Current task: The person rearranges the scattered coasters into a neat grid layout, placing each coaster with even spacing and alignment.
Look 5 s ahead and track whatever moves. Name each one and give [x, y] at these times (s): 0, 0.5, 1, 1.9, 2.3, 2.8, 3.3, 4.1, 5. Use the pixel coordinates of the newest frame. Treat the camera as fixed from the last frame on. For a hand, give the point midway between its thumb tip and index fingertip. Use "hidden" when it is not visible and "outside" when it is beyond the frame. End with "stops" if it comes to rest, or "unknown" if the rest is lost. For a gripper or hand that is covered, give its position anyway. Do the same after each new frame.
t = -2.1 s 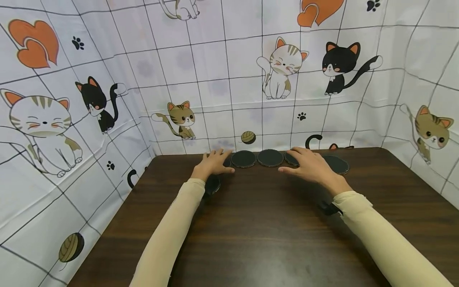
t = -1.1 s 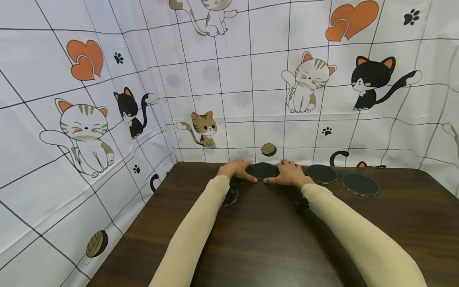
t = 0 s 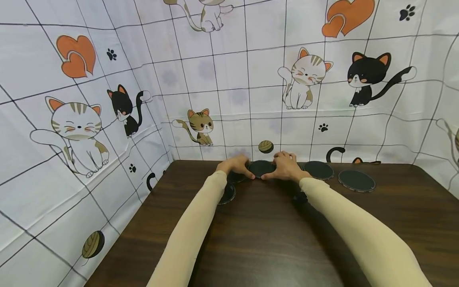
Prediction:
round black coaster: [261, 168] [264, 160] [273, 166] [269, 192] [263, 195] [263, 196] stops
left hand: [254, 170] [257, 164] [264, 171] [258, 199] [254, 199] [255, 199] [254, 200] [267, 185] [277, 174]
right hand: [269, 171] [274, 163] [283, 169] [279, 196] [273, 200] [274, 201] [274, 201] [290, 189] [300, 174]

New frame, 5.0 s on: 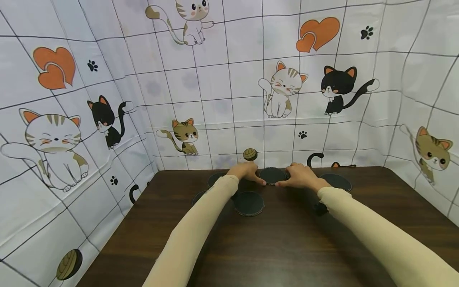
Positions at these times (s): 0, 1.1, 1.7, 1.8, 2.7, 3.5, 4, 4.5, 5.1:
round black coaster: [272, 175] [272, 175] [272, 171] [274, 170] [282, 201] stops
left hand: [262, 180] [264, 179] [266, 174] [267, 173] [274, 201] [272, 204] [271, 203] [278, 193] [293, 176]
right hand: [283, 179] [279, 177] [281, 173] [283, 172] [293, 202] [291, 204] [291, 204] [293, 198] [314, 183]

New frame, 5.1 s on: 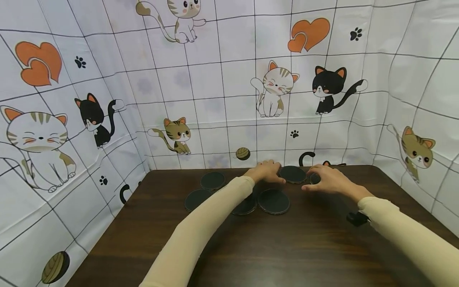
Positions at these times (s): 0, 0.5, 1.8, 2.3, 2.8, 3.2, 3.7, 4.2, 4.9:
round black coaster: [292, 175] [292, 175] [294, 173] [296, 172] [301, 179] [307, 194] [308, 200] stops
left hand: [285, 175] [287, 179] [287, 179] [286, 180] [292, 183] [296, 197] [296, 202] stops
right hand: [306, 181] [306, 178] [303, 178] [305, 175] [313, 181] [319, 196] [319, 205] stops

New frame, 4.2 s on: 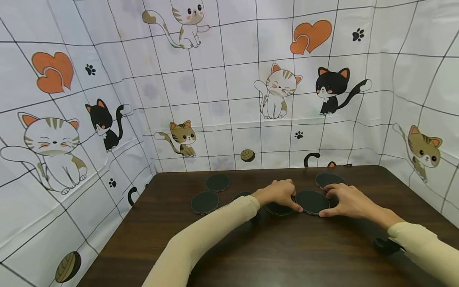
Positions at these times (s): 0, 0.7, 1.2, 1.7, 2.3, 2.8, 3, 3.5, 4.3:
left hand: [300, 205] [300, 203] [299, 204] [310, 190] [325, 190] [326, 189] [327, 189] [325, 187] [319, 186]
right hand: [324, 206] [324, 206] [325, 205] [331, 194] [344, 188] [344, 189] [343, 189] [342, 188] [340, 184]

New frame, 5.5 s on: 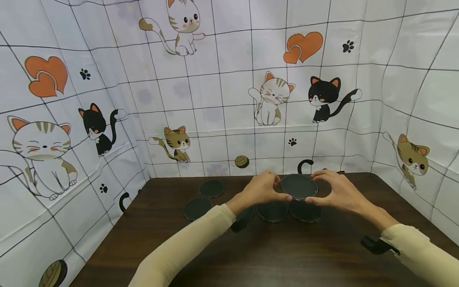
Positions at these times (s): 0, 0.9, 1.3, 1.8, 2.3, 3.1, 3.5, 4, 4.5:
round black coaster: [299, 186] [313, 235] [315, 240] [315, 241] [307, 242] stops
left hand: [287, 192] [295, 241] [299, 244] [301, 243] [292, 236] [213, 177] [204, 188] stops
right hand: [311, 190] [326, 235] [330, 241] [330, 243] [313, 221] [239, 184] [222, 185] [219, 193] [220, 192]

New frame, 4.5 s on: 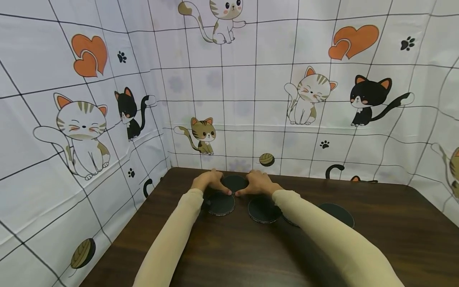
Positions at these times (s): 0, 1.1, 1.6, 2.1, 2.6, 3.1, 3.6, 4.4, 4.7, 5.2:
round black coaster: [234, 184] [241, 179] [262, 176] [300, 204] [306, 229] [307, 241] [307, 243] [306, 247] stops
left hand: [229, 186] [236, 185] [255, 179] [285, 205] [289, 231] [290, 248] [289, 250] [266, 211] [242, 194] [218, 203]
right hand: [243, 189] [252, 186] [272, 180] [312, 206] [319, 233] [319, 247] [320, 250] [281, 217] [254, 209] [233, 204]

